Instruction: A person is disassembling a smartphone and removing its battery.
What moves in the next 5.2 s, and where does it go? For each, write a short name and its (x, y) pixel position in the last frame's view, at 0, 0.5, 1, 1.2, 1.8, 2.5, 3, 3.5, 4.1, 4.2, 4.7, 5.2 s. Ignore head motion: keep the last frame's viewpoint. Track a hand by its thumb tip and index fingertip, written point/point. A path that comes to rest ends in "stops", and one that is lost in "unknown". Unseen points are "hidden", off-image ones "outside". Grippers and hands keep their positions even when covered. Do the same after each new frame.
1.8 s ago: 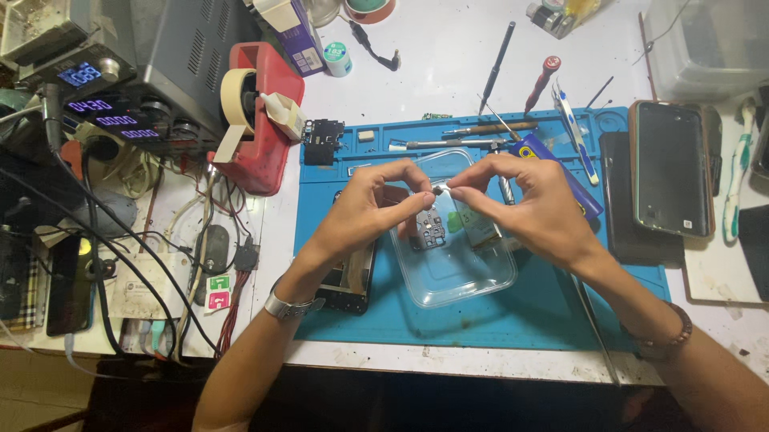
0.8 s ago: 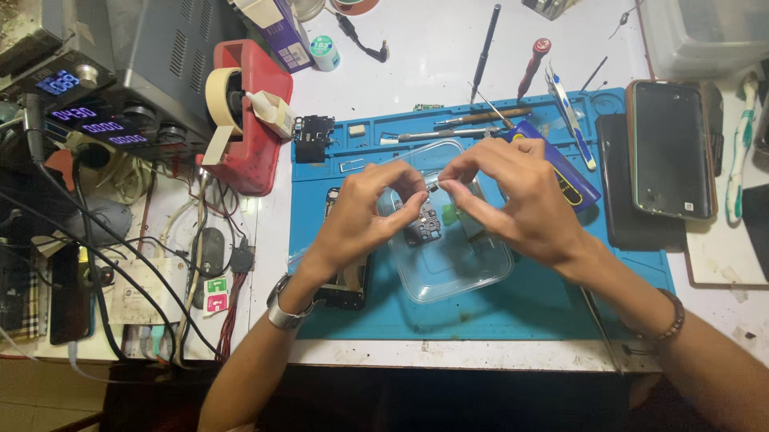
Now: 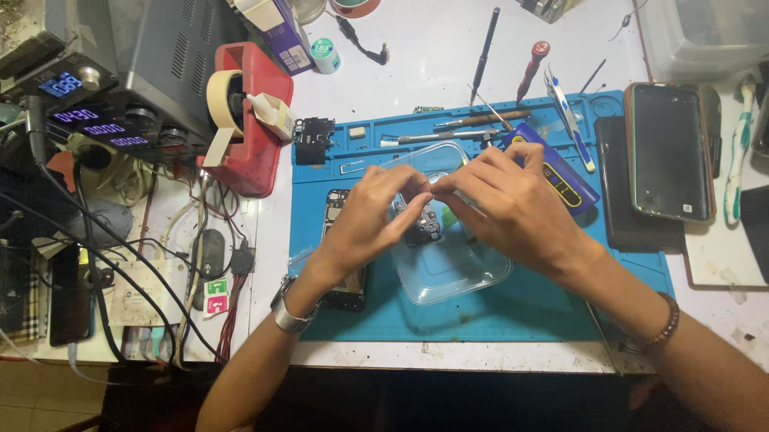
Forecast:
opened smartphone with exposed internals: (345, 276) (345, 276) (345, 276) (345, 276) (343, 261) (346, 264) (326, 270) (287, 308) (402, 299) (425, 289) (484, 182) (438, 137)
clear plastic parts tray: (447, 226) (447, 226) (447, 226) (447, 226) (447, 226) (447, 226) (446, 230) (409, 144) (394, 99) stops
tiny camera module: (430, 190) (435, 191) (430, 185) (453, 177) hidden hidden hidden hidden hidden hidden hidden hidden
flat phone battery with green pull tab: (473, 224) (473, 224) (473, 224) (473, 224) (473, 224) (473, 224) (475, 214) (442, 144) (437, 97) stops
left hand: (426, 197)/(434, 195) (426, 197)/(430, 194) (419, 183)/(427, 178) (320, 161)/(329, 141) (342, 224)/(335, 189) (342, 227)/(330, 186) (301, 233)/(293, 198) (269, 256)/(271, 228) (417, 244)/(418, 226) (447, 243)/(450, 221) (335, 125)/(451, 134) (464, 205)/(440, 156)
right hand: (445, 192)/(441, 190) (450, 187)/(456, 184) (441, 191)/(440, 186) (456, 179)/(451, 175) (459, 182)/(449, 180) (479, 171)/(474, 169) (478, 191)/(482, 191) (436, 129)/(444, 135) (475, 162)/(473, 167) (478, 202)/(472, 207) (539, 150)/(521, 154) (488, 203)/(510, 196)

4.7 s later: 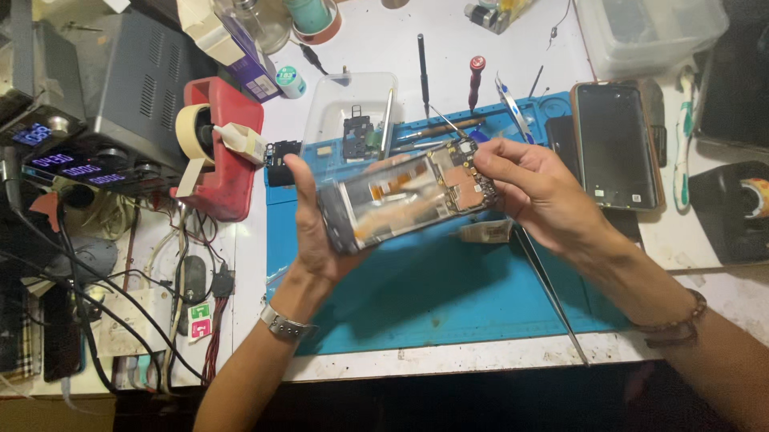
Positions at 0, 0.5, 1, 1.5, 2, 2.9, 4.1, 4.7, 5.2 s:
opened smartphone with exposed internals: (405, 196) (373, 157) (321, 150) (348, 171) (358, 170) (357, 170) (359, 168) (371, 173) (242, 142)
left hand: (282, 152)/(396, 150) (412, 215)/(391, 170) (372, 199)/(344, 162) (395, 213)/(372, 177) (396, 213)/(380, 178) (401, 215)/(378, 182) (403, 219)/(378, 177) (420, 224)/(387, 176) (310, 177)/(229, 141)
right hand: (482, 157)/(469, 162) (440, 211)/(461, 202) (451, 198)/(437, 180) (434, 217)/(424, 213) (427, 228)/(417, 208) (434, 220)/(429, 208) (435, 222)/(428, 191) (438, 226)/(434, 196) (462, 182)/(443, 168)

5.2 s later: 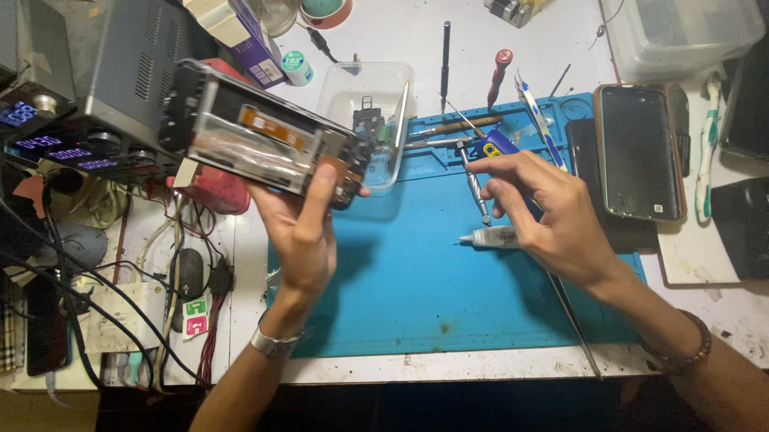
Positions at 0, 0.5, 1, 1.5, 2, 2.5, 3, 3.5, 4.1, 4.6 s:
opened smartphone with exposed internals: (264, 134) (218, 125) (240, 120) (215, 130) (230, 121) (264, 122) (261, 127) (263, 127) (274, 125) (270, 119)
clear plastic parts tray: (364, 124) (346, 142) (373, 184) (387, 174) (352, 191) (367, 185) (369, 184) (371, 184) (373, 182) (337, 185)
flat phone battery with green pull tab: (400, 118) (386, 130) (397, 180) (379, 189) (363, 198) (382, 208) (368, 206) (368, 196) (375, 191) (405, 175)
left hand: (327, 173)/(239, 129) (276, 142)/(199, 121) (297, 147)/(223, 122) (298, 157)/(216, 129) (303, 160)/(226, 132) (322, 152)/(250, 125) (316, 154)/(257, 125) (316, 156)/(272, 131) (325, 154)/(257, 130) (323, 156)/(276, 120)
right hand: (491, 185)/(470, 169) (395, 186)/(366, 174) (449, 241)/(435, 241) (393, 221)/(390, 186) (379, 216)/(363, 185) (406, 186)/(398, 184) (387, 173)/(374, 173) (402, 212)/(398, 203) (400, 214)/(397, 204) (464, 181)/(463, 171)

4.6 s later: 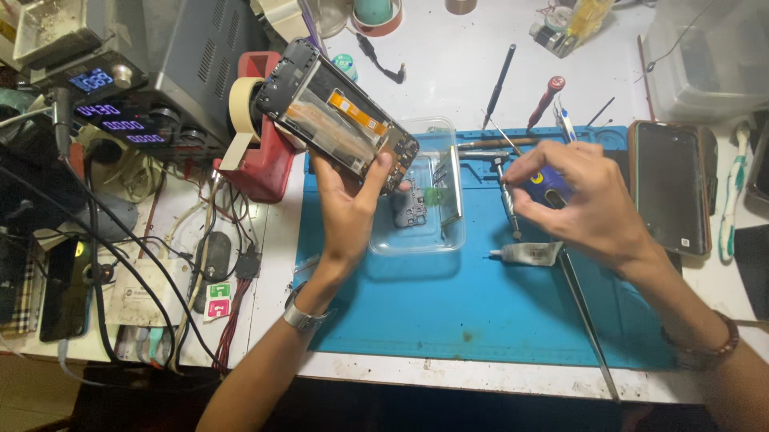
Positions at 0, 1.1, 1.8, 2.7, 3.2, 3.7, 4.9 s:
opened smartphone with exposed internals: (336, 115) (430, 171) (433, 177) (435, 178) (432, 183) (425, 182) (433, 182)
left hand: (383, 156)/(340, 117) (453, 231)/(432, 173) (457, 233)/(440, 180) (457, 232)/(439, 176) (457, 231)/(438, 173) (455, 224)/(436, 179) (454, 223)/(442, 175)
right hand: (510, 195)/(511, 185) (492, 234)/(483, 229) (486, 224)/(473, 221) (487, 229)/(480, 227) (479, 247)/(474, 230) (496, 231)/(478, 223) (484, 238)/(480, 221)

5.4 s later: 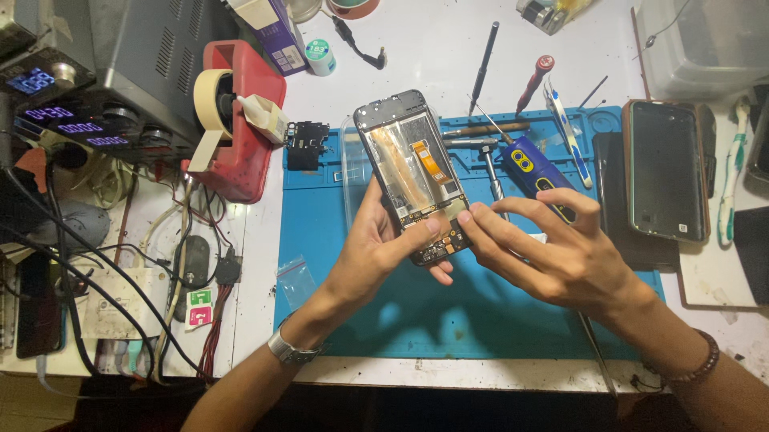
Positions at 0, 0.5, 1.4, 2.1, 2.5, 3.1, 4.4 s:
opened smartphone with exposed internals: (412, 178) (415, 182) (412, 176) (412, 177) (415, 176) (413, 177) (436, 187)
left hand: (441, 225)/(422, 169) (445, 224)/(428, 173) (441, 226)/(420, 168) (441, 226)/(420, 166) (442, 226)/(423, 169) (443, 227)/(421, 167) (447, 235)/(446, 184)
right hand: (477, 236)/(462, 220) (478, 231)/(468, 228) (476, 231)/(469, 213) (481, 233)/(467, 220) (475, 241)/(471, 217) (479, 233)/(470, 214) (475, 270)/(479, 236)

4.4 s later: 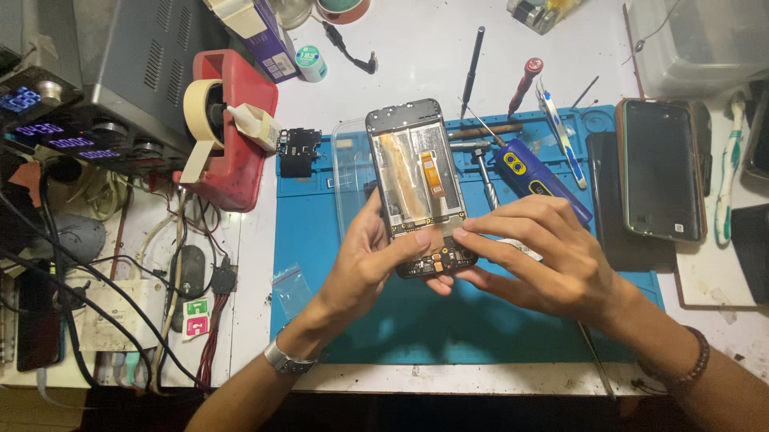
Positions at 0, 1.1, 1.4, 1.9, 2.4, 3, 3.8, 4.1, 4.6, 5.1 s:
opened smartphone with exposed internals: (419, 188) (419, 178) (423, 182) (425, 185) (426, 183) (429, 183) (433, 166) (425, 189) (442, 205) (450, 207)
left hand: (430, 237)/(430, 185) (438, 242)/(425, 179) (441, 244)/(430, 179) (445, 244)/(436, 183) (444, 244)/(436, 186) (444, 259)/(434, 197) (358, 169)/(374, 138) (381, 180)/(396, 175) (409, 211)/(422, 177) (410, 215)/(427, 181)
right hand: (459, 271)/(462, 237) (470, 239)/(468, 208) (468, 243)/(467, 218) (464, 244)/(467, 221) (464, 244)/(467, 220) (479, 223)/(475, 227) (490, 222)/(487, 174) (483, 212)/(511, 154) (455, 239)/(460, 228) (464, 235)/(445, 222)

